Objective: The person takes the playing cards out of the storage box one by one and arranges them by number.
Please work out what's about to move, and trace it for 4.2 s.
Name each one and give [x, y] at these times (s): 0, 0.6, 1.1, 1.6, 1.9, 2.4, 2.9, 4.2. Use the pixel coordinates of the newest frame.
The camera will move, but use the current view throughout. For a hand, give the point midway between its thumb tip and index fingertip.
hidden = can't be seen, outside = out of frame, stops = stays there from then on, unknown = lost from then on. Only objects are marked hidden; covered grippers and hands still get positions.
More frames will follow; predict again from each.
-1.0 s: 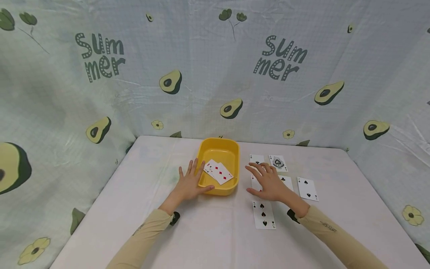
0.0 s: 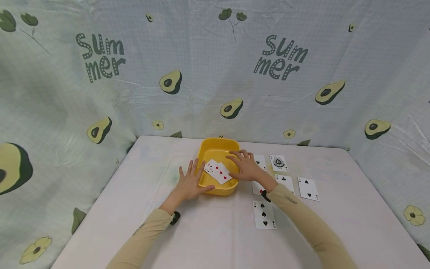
three of diamonds playing card: [221, 173] [221, 173] [220, 173] [219, 174] [219, 174] [219, 173] [219, 166] [242, 175]
right hand: [225, 165] [216, 170] [215, 176] [215, 177] [215, 177] [214, 175] [215, 166] [239, 175]

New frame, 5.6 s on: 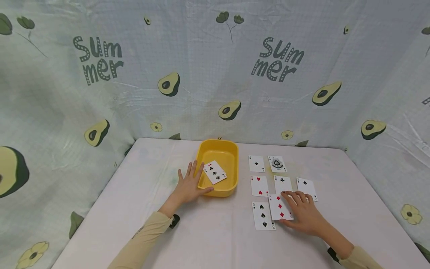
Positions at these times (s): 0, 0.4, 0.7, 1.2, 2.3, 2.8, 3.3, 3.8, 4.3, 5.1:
three of diamonds playing card: [280, 207] [286, 213] [289, 217] [289, 213] stops
right hand: [278, 207] [282, 211] [285, 214] [287, 214] [279, 205] [256, 184] [232, 171] [219, 170] [210, 169] [208, 176]

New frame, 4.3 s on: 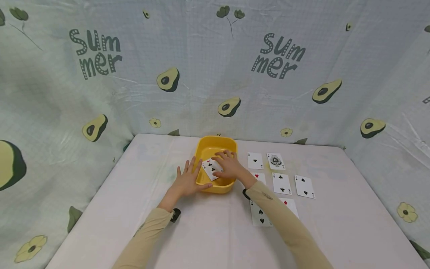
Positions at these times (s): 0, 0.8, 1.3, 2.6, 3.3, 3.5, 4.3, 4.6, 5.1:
three of clubs playing card: [212, 170] [212, 170] [212, 171] [212, 172] [213, 167] [214, 166] [224, 164] [236, 168] [253, 176]
right hand: [209, 166] [207, 172] [208, 174] [210, 173] [211, 168] [211, 166] [221, 163] [233, 167] [250, 174]

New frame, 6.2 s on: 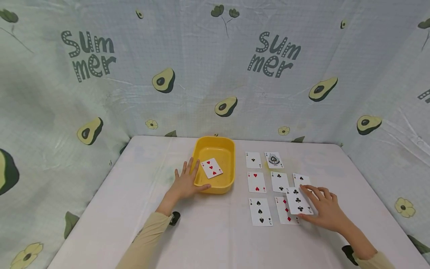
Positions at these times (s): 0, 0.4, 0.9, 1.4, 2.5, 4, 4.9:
three of clubs playing card: [298, 201] [310, 210] [314, 215] [312, 212] [312, 216] stops
right hand: [296, 201] [307, 207] [310, 210] [308, 211] [296, 199] [237, 171] [207, 169]

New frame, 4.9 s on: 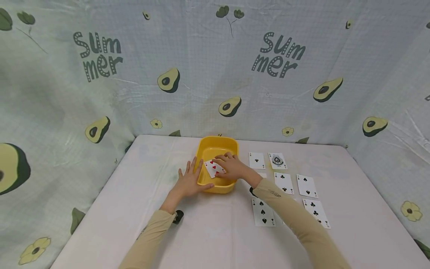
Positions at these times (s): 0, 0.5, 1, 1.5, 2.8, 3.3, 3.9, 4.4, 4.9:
three of hearts playing card: [214, 168] [213, 168] [213, 168] [213, 169] [219, 163] [227, 164] [257, 174] [281, 184] [308, 193]
right hand: [211, 168] [209, 169] [209, 171] [209, 171] [215, 163] [225, 164] [255, 174] [278, 185] [305, 194]

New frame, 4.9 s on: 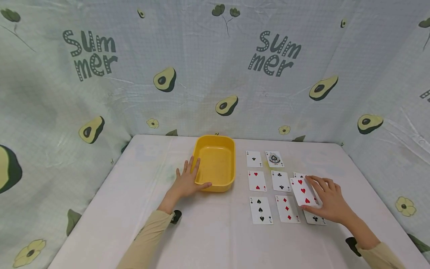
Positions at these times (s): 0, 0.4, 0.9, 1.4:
three of hearts playing card: [304, 191] [324, 200] [333, 207] [334, 209]
right hand: [301, 192] [320, 200] [329, 206] [330, 208]

